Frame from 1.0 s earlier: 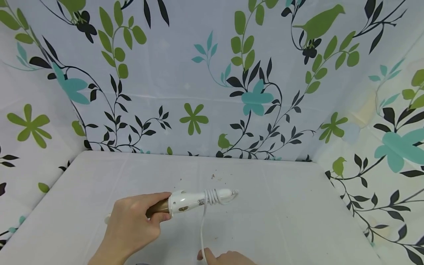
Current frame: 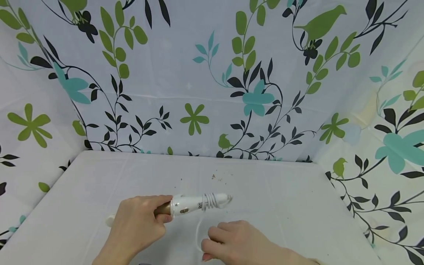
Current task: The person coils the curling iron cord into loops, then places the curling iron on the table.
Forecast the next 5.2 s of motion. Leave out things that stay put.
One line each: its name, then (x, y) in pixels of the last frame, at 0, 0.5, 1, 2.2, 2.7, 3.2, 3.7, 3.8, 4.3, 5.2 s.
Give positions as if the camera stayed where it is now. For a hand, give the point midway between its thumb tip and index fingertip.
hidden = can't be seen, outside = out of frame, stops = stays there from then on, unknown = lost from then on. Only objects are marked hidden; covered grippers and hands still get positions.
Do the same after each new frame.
white and gold curling iron with cord: (181, 205) (184, 212) (185, 220) (186, 217) (189, 216) (189, 213) (189, 211) (189, 210) (185, 206) (179, 202)
left hand: (167, 208) (169, 212) (173, 218) (174, 217) (177, 215) (176, 213) (174, 210) (173, 210) (168, 208) (164, 204)
right hand: (202, 255) (212, 203) (222, 191) (216, 209) (213, 207) (211, 224) (203, 222) (202, 224) (201, 240) (201, 260)

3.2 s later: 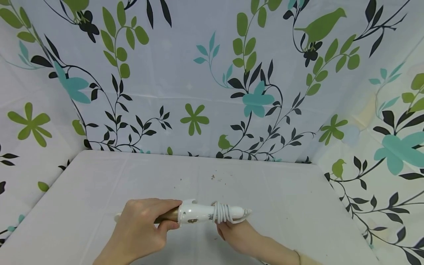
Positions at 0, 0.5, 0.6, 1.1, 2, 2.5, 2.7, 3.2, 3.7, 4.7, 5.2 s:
white and gold curling iron with cord: (189, 213) (189, 211) (189, 210) (185, 206) (179, 202) (175, 199) (175, 199) (174, 200) (181, 207) (188, 221) (188, 220)
left hand: (176, 213) (174, 210) (173, 210) (169, 208) (164, 204) (161, 202) (161, 202) (161, 202) (168, 207) (176, 219) (177, 218)
right hand: (211, 224) (203, 222) (202, 224) (200, 240) (200, 260) outside outside (206, 256) (218, 213) (217, 189) (211, 205)

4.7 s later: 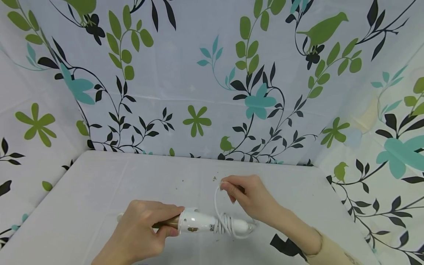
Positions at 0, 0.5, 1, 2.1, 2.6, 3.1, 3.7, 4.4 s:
white and gold curling iron with cord: (190, 221) (190, 220) (189, 213) (186, 204) (184, 203) (186, 204) (189, 214) (194, 222)
left hand: (179, 219) (180, 218) (178, 211) (171, 205) (169, 204) (172, 206) (175, 214) (183, 219)
right hand: (219, 190) (213, 206) (209, 218) (201, 237) (207, 250) (217, 242) (223, 208) (220, 197)

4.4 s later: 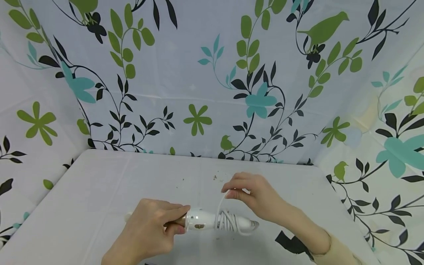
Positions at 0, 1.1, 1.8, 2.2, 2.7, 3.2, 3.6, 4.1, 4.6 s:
white and gold curling iron with cord: (195, 220) (198, 213) (196, 209) (196, 208) (192, 205) (191, 205) (190, 205) (192, 209) (191, 211)
left hand: (184, 217) (185, 213) (183, 210) (182, 209) (179, 207) (177, 208) (177, 208) (177, 216) (176, 217)

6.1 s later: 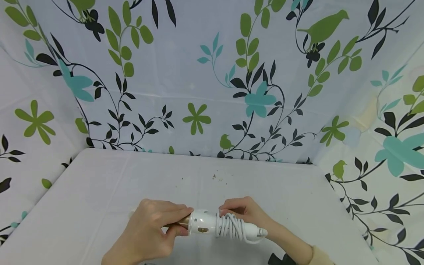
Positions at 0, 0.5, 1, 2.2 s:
white and gold curling iron with cord: (200, 222) (198, 213) (196, 208) (204, 217)
left hand: (188, 220) (186, 213) (183, 210) (195, 227)
right hand: (217, 215) (211, 226) (209, 224) (226, 224)

